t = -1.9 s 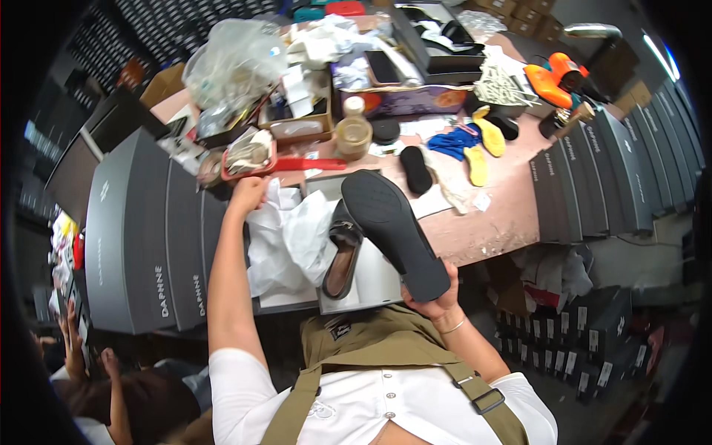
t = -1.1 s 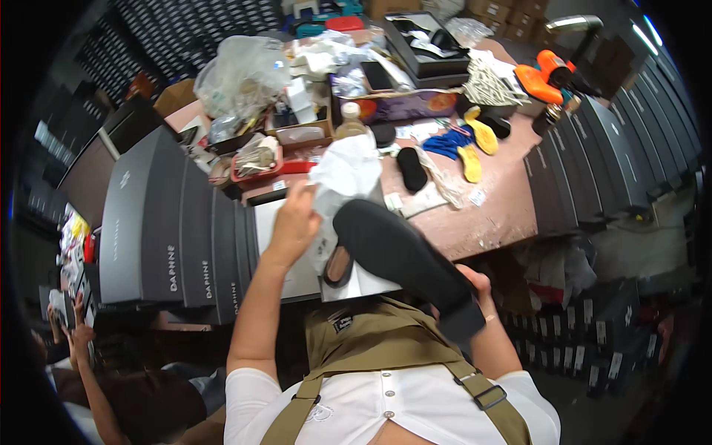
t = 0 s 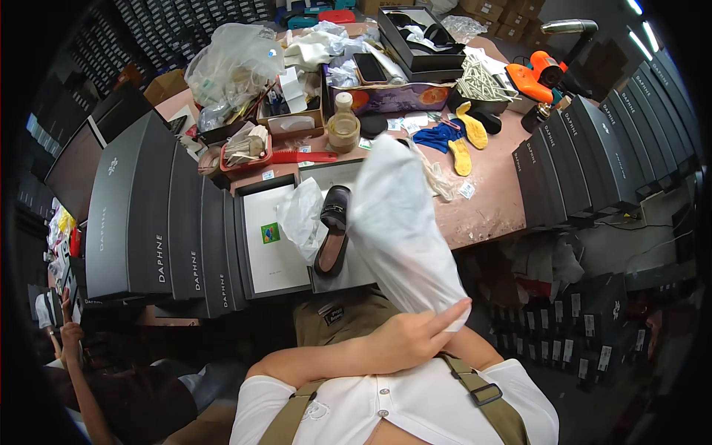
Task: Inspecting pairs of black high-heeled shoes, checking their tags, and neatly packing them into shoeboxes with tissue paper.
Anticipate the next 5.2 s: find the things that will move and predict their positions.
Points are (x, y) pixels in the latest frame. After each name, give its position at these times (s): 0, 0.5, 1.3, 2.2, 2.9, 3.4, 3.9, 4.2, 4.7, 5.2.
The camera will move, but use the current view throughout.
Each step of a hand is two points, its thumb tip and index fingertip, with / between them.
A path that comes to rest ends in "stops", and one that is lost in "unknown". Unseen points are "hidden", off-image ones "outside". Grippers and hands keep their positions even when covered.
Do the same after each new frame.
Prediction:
black heeled loafer: (333, 230) (333, 230) (333, 230) (256, 217) (261, 228) (265, 224) (281, 267) (358, 294) (438, 297) (476, 228)
white tissue shoe bag: (403, 231) (396, 218) (414, 261) (458, 207) (423, 216) (332, 233) (344, 233) stops
white tissue shoe bag: (300, 218) (300, 218) (300, 218) (270, 236) (233, 219) (233, 219) (233, 219) (233, 219) (264, 228) (398, 304)
left hand: (430, 339)/(450, 321) (363, 317)/(357, 294) (370, 280)/(355, 237) (244, 224)/(246, 210) (346, 217)/(363, 214) (266, 263)/(255, 247) (289, 274)/(278, 262) (285, 275)/(276, 256) (429, 195)/(426, 191) (388, 316)/(382, 317)
right hand: (410, 244)/(394, 228) (389, 262)/(379, 236) (439, 249)/(409, 243) (461, 220)/(445, 203) (425, 231)/(409, 212) (336, 239)/(345, 200) (282, 299)/(279, 257) (388, 330)/(390, 304) (468, 335)/(476, 312) (470, 262)/(488, 253)

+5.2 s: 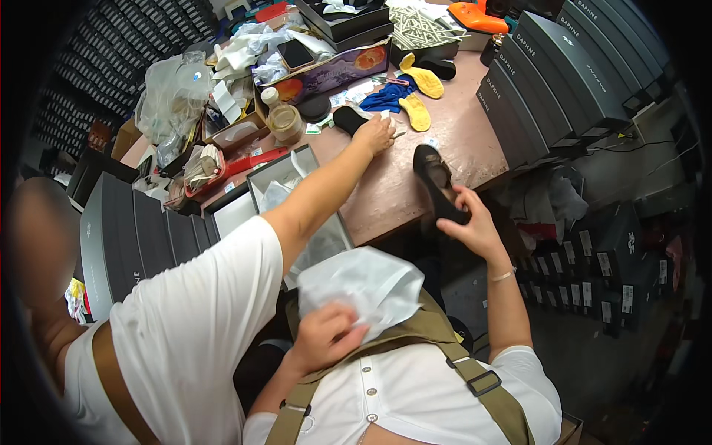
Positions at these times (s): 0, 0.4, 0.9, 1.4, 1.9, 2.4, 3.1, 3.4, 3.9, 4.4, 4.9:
black heeled loafer: (438, 186) (435, 165) (435, 165) (435, 162) (471, 250) (447, 217) hidden hidden hidden hidden hidden
white tissue shoe bag: (362, 289) (387, 247) (389, 240) (400, 269) (425, 195) (394, 169) (422, 188) (445, 207) (341, 198) (340, 257) (421, 248)
left hand: (354, 304)/(348, 305) (381, 275)/(369, 278) (368, 262)/(375, 220) (367, 241)/(367, 229) (400, 169)/(399, 160) (407, 186)/(406, 177) (455, 269)/(469, 249) (461, 302)/(480, 289) (323, 244)/(327, 226) (302, 242)/(294, 212) (333, 194)/(322, 178)
right hand: (441, 224)/(462, 210) (429, 205)/(442, 165) (417, 234)/(414, 228) (421, 192)/(438, 170) (549, 282)/(503, 268) (506, 225)/(472, 221) (478, 227)/(448, 201) (475, 231)/(449, 207) (328, 285)/(315, 248) (352, 245)/(330, 247) (437, 230)/(422, 220)

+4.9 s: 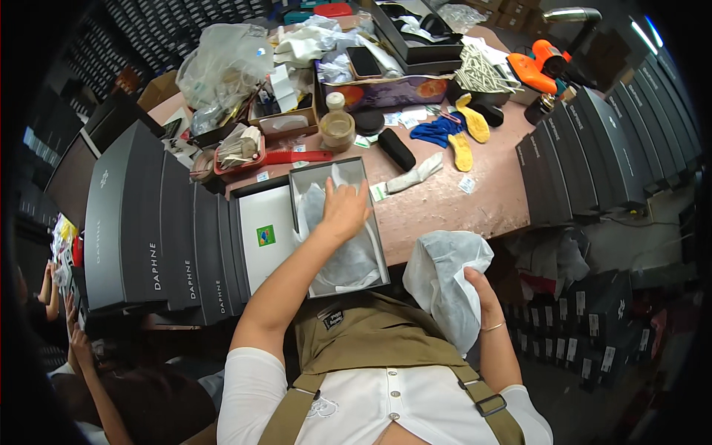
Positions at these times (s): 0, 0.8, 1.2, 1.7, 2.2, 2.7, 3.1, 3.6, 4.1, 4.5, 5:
white tissue shoe bag: (447, 280) (328, 197) (343, 211) (343, 211) (343, 211) (343, 211) hidden hidden hidden hidden hidden
gray shoebox base: (338, 228) (338, 228) (338, 228) (338, 228) (338, 228) (338, 228) (338, 228) (330, 240) (333, 237) (473, 179) (633, 156)
gray DAPHNE shoebox lid: (266, 238) (266, 238) (266, 238) (266, 240) (267, 235) (272, 267) (369, 216) (339, 225) (343, 229) (486, 169) (650, 147)
left hand: (370, 210)/(362, 191) (338, 242)/(337, 233) (284, 256)/(282, 249) (300, 267)/(294, 251) (303, 267)/(298, 253) (265, 331)/(270, 309) (305, 256)/(294, 236) (308, 245)/(306, 236) (314, 246)/(315, 234) (414, 210)/(404, 153) (418, 301)/(422, 276)
right hand: (468, 267)/(452, 254) (337, 227)/(334, 206) (410, 234)/(414, 220) (310, 258)/(306, 245) (328, 281)/(322, 273) (388, 272)/(384, 256) (393, 211)/(395, 201) (355, 222)/(367, 217) (381, 276)/(389, 243) (519, 270)/(520, 240) (672, 207)/(683, 210)

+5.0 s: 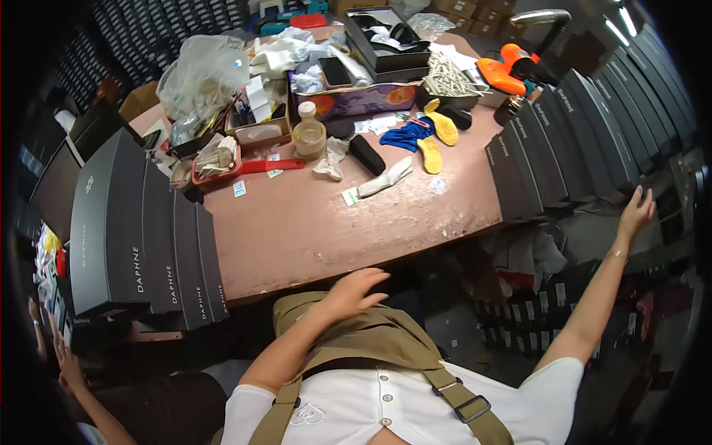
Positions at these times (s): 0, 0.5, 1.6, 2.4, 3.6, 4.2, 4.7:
gray shoebox base: (595, 145) (574, 131) stops
gray DAPHNE shoebox lid: (612, 133) (593, 120) stops
crumpled white cloth: (332, 159) (323, 159) (373, 133) stops
gray shoebox base: (129, 222) (129, 222) (129, 222) (162, 242) (313, 236) (313, 236) (298, 240)
gray DAPHNE shoebox lid: (93, 220) (93, 220) (93, 220) (155, 230) (222, 256) stops
white tissue shoe bag: hidden hidden hidden hidden (311, 237) (326, 232) (325, 211)
left hand: (390, 298)/(392, 274) (290, 256)/(272, 237) (283, 261)/(266, 246) (138, 326)/(121, 293) (242, 251)/(226, 227) (312, 243)/(305, 225) (289, 268)/(273, 246)
right hand: (638, 186)/(651, 188) (321, 170)/(325, 153) (368, 146)/(365, 148) (218, 248)/(218, 217) (330, 233)/(325, 213) (330, 213)/(321, 192) (353, 204)/(338, 184)

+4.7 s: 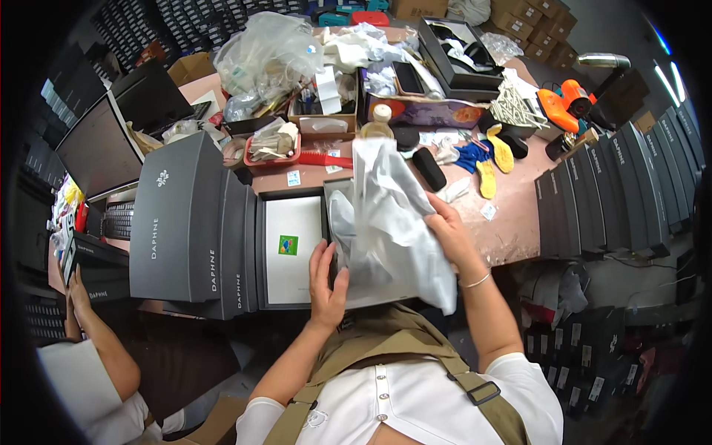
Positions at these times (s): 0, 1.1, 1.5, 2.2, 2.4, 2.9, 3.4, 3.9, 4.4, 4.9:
black heeled loafer: hidden (415, 261) (408, 209) (348, 309) (321, 286) (341, 312) (313, 272) (331, 291) (368, 319) (376, 349)
white tissue shoe bag: (398, 222) (365, 298) (275, 216) (294, 226) stops
crumpled paper stuffing ball: hidden hidden (403, 201) (357, 264) (343, 283) (370, 214) stops
left hand: (347, 271)/(334, 245) (317, 285)/(327, 288) (289, 260)/(276, 247) (299, 275)/(324, 263) (273, 262)/(304, 253) (291, 271)/(311, 253) (263, 259)/(288, 242) (304, 330)/(326, 246) (336, 359)/(334, 295) (344, 417)/(309, 384)
right hand: (425, 220)/(412, 196) (410, 281)/(388, 247) (438, 237)/(444, 210) (344, 297)/(340, 286) (368, 293)/(362, 284) (328, 292)/(328, 286) (371, 268)/(366, 252) (377, 264)/(342, 260) (384, 313)/(341, 296) (384, 371)/(332, 361)

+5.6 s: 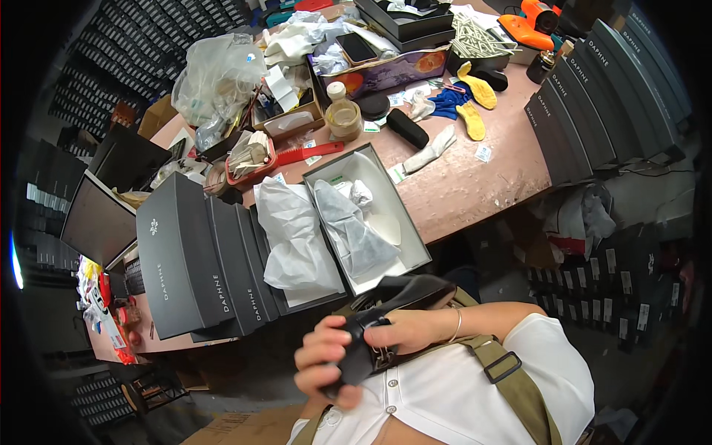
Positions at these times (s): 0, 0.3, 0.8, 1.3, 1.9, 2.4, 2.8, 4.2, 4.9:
black heeled loafer: (378, 332) (375, 344) (337, 312) (348, 305) (345, 297) (345, 302) (348, 302) (353, 304) (289, 257)
white shoe toe insert: (384, 228) (384, 228) (384, 228) (362, 329) (344, 311) (342, 312) (340, 312) hidden hidden
left hand: (362, 395)/(331, 373) (367, 423)/(334, 412) (288, 270)/(299, 259) (297, 271)/(317, 251) (296, 264)/(318, 244) (293, 270)/(314, 250) (297, 269)/(315, 252) (301, 272)/(319, 258) (278, 265)/(263, 252)
right hand: (368, 346)/(348, 351) (419, 376)/(358, 383) (404, 239)/(389, 228) (407, 330)/(396, 325) (366, 329)/(363, 325) (357, 317)/(357, 313) (360, 189)/(362, 173) (346, 294)/(315, 275) (345, 263)/(342, 202)

